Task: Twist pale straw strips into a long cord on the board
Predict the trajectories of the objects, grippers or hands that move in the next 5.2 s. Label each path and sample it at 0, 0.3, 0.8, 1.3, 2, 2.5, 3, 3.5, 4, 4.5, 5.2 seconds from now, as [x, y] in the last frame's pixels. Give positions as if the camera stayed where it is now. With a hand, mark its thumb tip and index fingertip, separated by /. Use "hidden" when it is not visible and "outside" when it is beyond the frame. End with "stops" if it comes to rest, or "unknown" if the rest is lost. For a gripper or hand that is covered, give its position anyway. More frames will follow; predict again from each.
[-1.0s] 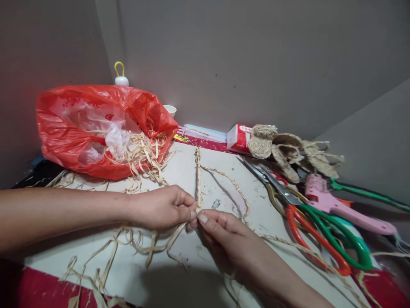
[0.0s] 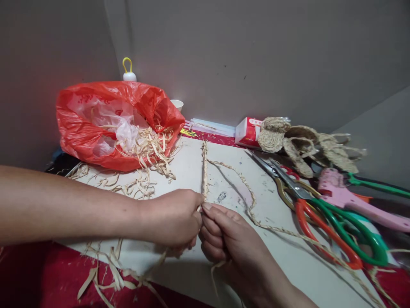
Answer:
left hand: [205, 222]/[204, 231] [209, 230]/[210, 232] [200, 206]/[200, 217] [196, 207]/[198, 222] [203, 211]/[194, 218] [208, 208]/[193, 216] [203, 203]/[192, 214] [206, 205]/[196, 220] [195, 210]/[190, 222] [199, 229]/[202, 230] [201, 209]/[194, 223]
right hand: [201, 202]/[214, 222] [202, 203]/[214, 223] [201, 204]/[203, 219] [199, 208]/[202, 224] [206, 213]/[217, 232] [200, 241]/[192, 237] unknown

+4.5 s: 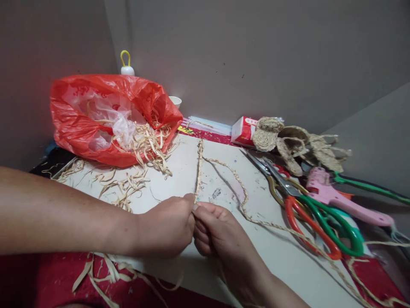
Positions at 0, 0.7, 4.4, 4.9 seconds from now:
braided pale straw cord: [199, 175] [194, 174] hidden [191, 164]
left hand: [193, 223]/[197, 224] [196, 204]/[189, 217] unknown
right hand: [190, 203]/[204, 225] [191, 203]/[193, 218] unknown

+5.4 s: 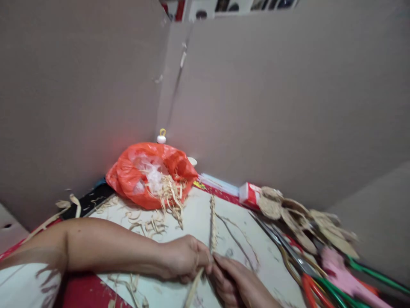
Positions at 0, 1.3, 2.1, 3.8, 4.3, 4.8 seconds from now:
left hand: [219, 266]/[209, 273] [227, 287]/[219, 285] [210, 262]/[208, 275] [221, 263]/[210, 272] [217, 264]/[207, 269] [211, 268]/[208, 272]
right hand: [213, 255]/[220, 281] [206, 255]/[208, 282] [209, 259]/[213, 282] [238, 261]/[245, 294] [207, 267]/[214, 290] unknown

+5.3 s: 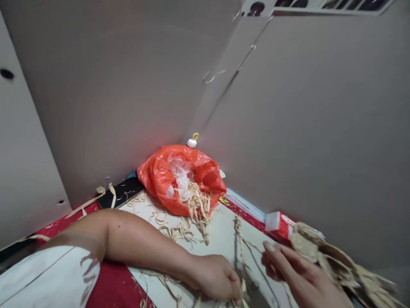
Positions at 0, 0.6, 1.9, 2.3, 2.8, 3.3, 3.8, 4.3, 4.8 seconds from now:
tangled bunch of pale straw strips: [199, 203] [199, 203] [202, 196] [202, 198] [200, 195] [200, 178] [205, 194] [204, 193] [209, 180]
left hand: [238, 297]/[241, 307] [230, 298]/outside unknown
right hand: [264, 240]/[268, 261] [206, 198]/[207, 203] [225, 188]/[227, 197] [233, 188]/[232, 185] [213, 194]/[209, 185] [205, 180]/[199, 174] [227, 189]/[225, 189] [231, 186]/[222, 186] [221, 174]/[218, 172]

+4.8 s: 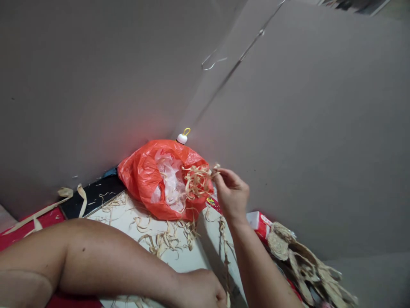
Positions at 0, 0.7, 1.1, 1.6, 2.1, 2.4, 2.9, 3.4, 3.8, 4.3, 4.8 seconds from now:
braided pale straw cord: [226, 261] [226, 262] [226, 262] [226, 265] [228, 272] [227, 271] [229, 270] [231, 257] [243, 264] [239, 263] [237, 264]
tangled bunch of pale straw strips: [197, 181] [189, 196] stops
single pale straw strip: hidden hidden hidden hidden hidden [193, 230] [220, 239] outside outside outside outside
right hand: [212, 176]/[208, 173] [226, 197]/[226, 206] [207, 195]/[209, 202] [218, 215]/[221, 224] [213, 225]/[211, 228] [201, 220]/[202, 225] [224, 217]/[221, 214] [290, 302]/outside outside outside outside

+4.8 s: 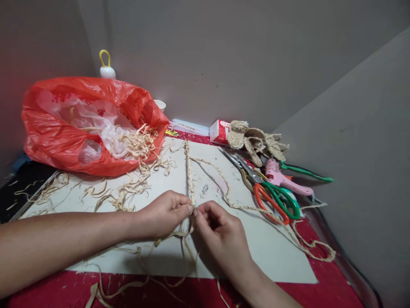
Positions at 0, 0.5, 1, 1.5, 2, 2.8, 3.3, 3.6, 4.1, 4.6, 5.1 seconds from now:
single pale straw strip: [176, 234] [182, 228] [182, 211] [184, 210] [185, 227] hidden hidden hidden hidden hidden hidden
left hand: [196, 209]/[191, 221] [193, 208]/[185, 220] [189, 216]/[186, 221] [191, 213]/[186, 222] [197, 208]/[188, 220] [196, 203]/[188, 214] [195, 209]/[195, 222] [192, 211]/[185, 219] [184, 211]/[181, 219] [194, 216]/[193, 224] [196, 212]/[192, 219]
right hand: [195, 211]/[197, 221] [194, 215]/[191, 220] [191, 207]/[192, 219] [195, 207]/[197, 222] [197, 205]/[196, 219] [209, 198]/[200, 198] [190, 211]/[188, 214] [193, 211]/[193, 224] [190, 202]/[196, 222] [190, 204]/[201, 225] [191, 204]/[194, 220]

